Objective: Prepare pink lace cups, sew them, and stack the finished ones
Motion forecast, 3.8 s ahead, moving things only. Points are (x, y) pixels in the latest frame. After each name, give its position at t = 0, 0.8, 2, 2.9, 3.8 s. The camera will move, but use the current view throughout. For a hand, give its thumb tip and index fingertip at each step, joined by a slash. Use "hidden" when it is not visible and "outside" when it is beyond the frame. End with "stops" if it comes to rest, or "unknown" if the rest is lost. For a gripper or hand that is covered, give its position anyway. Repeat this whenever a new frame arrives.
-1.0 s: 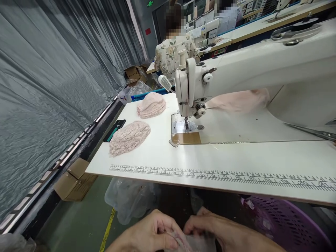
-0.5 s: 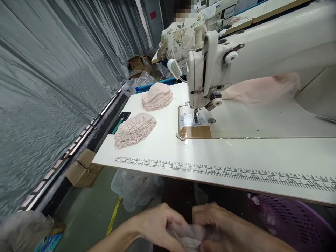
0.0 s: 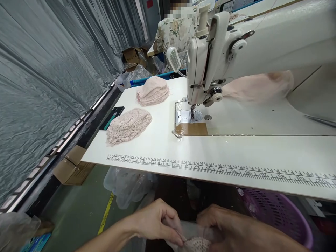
pink lace cup with sheer mesh lining: (194, 240) (190, 237) (193, 221) (176, 220) (174, 217)
left hand: (189, 249)/(183, 243) (183, 245)/(182, 241) (179, 238)/(172, 233) (169, 227)/(161, 225) (166, 226)/(161, 226)

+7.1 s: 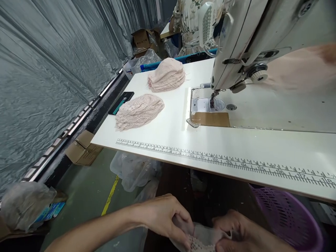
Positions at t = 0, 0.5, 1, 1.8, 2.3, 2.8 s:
pink lace cup with sheer mesh lining: (201, 241) (205, 236) (203, 239) (200, 239) (202, 237) (208, 237)
left hand: outside/(195, 245) (194, 251)/(193, 247) outside/(197, 245) outside/(196, 241) outside/(192, 243) outside/(203, 241)

